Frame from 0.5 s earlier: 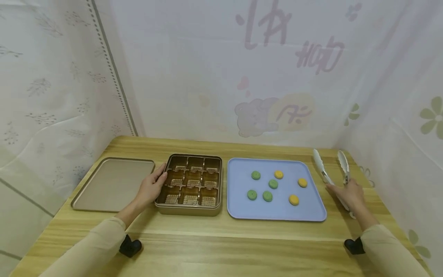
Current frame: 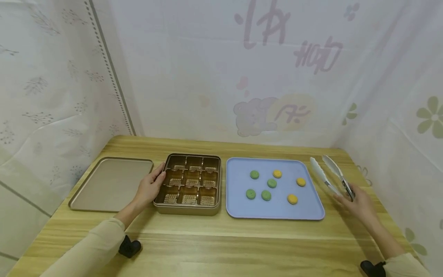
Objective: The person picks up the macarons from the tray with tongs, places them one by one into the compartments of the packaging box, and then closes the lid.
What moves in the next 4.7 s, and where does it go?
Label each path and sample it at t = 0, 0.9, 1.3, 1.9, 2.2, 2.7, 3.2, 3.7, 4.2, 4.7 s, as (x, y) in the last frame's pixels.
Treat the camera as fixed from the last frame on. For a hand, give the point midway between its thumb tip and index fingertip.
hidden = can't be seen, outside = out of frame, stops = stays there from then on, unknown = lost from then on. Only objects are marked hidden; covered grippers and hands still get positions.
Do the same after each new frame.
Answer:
white-tipped metal tongs: (334, 181) (326, 198) (325, 197) (324, 196) (324, 196) (317, 191) (261, 193) (235, 200) stops
yellow macaron: (301, 182) (301, 182) (301, 181) (301, 181) (301, 180) (291, 173) (234, 182) (206, 194) (204, 195) (208, 202)
right hand: (336, 195) (334, 209) (332, 208) (331, 208) (330, 207) (320, 202) (271, 201) (244, 203) stops

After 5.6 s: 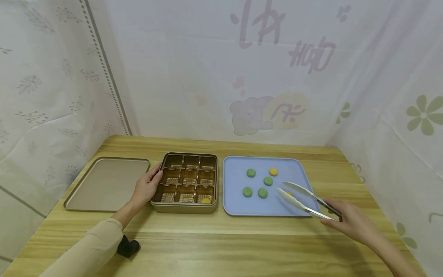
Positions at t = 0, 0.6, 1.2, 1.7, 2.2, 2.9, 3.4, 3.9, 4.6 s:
white-tipped metal tongs: (309, 202) (315, 209) (315, 210) (316, 210) (300, 201) (256, 191) (228, 193) (215, 194) (214, 193)
yellow macaron: (289, 195) (288, 195) (289, 195) (288, 195) (273, 186) (226, 180) (198, 187) (185, 191) (184, 198)
right hand: (315, 214) (323, 221) (323, 222) (322, 221) (307, 211) (263, 199) (236, 198) (222, 198) (220, 197)

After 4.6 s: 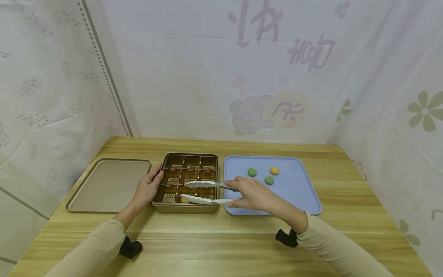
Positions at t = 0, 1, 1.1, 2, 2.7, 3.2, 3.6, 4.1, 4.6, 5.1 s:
white-tipped metal tongs: (215, 193) (276, 183) (285, 182) (298, 186) (297, 185) (297, 185) (298, 185) (301, 185) (292, 184) (261, 184)
yellow macaron: (275, 171) (275, 171) (275, 171) (275, 171) (274, 170) (275, 170) (276, 170) (278, 169) (267, 167) (234, 171)
right hand: (221, 197) (281, 195) (289, 194) (304, 195) (302, 195) (302, 195) (303, 194) (305, 194) (297, 193) (267, 195)

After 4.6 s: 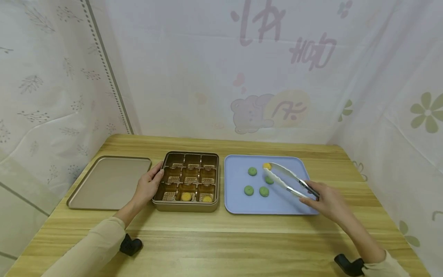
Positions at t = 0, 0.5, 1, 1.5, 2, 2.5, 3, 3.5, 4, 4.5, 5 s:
white-tipped metal tongs: (292, 183) (261, 183) (221, 190) (201, 193) (193, 192) (194, 192) (199, 195) (229, 188) (277, 196) (290, 203) (291, 205)
yellow macaron: (267, 166) (234, 170) (192, 180) (172, 187) (165, 188) (170, 197) stops
right hand: (297, 192) (268, 194) (230, 197) (210, 198) (201, 196) (201, 196) (207, 199) (239, 196) (284, 205) (297, 213) (299, 214)

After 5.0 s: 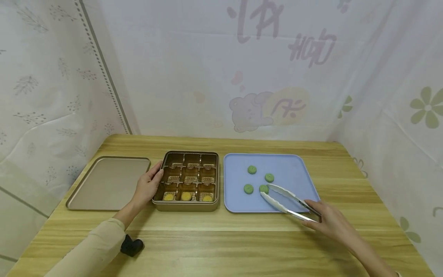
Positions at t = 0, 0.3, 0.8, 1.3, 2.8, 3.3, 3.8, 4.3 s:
white-tipped metal tongs: (291, 204) (291, 204) (290, 201) (269, 191) (234, 180) (248, 183) (274, 194) (276, 200)
green macaron: (264, 189) (264, 188) (263, 185) (241, 177) (207, 181) stops
right hand: (299, 213) (299, 213) (297, 211) (276, 200) (242, 188) (254, 192) (279, 202) (283, 209)

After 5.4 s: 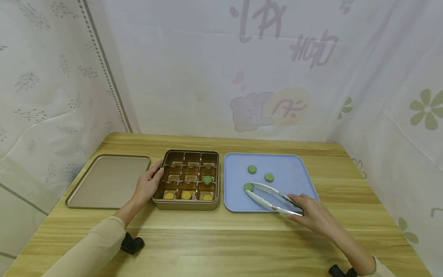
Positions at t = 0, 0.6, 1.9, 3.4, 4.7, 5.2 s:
white-tipped metal tongs: (276, 201) (275, 200) (241, 181) (214, 177) (265, 183) (290, 191)
green macaron: (248, 188) (248, 187) (213, 169) (191, 180) stops
right hand: (282, 209) (282, 208) (249, 190) (220, 183) (269, 192) (295, 200)

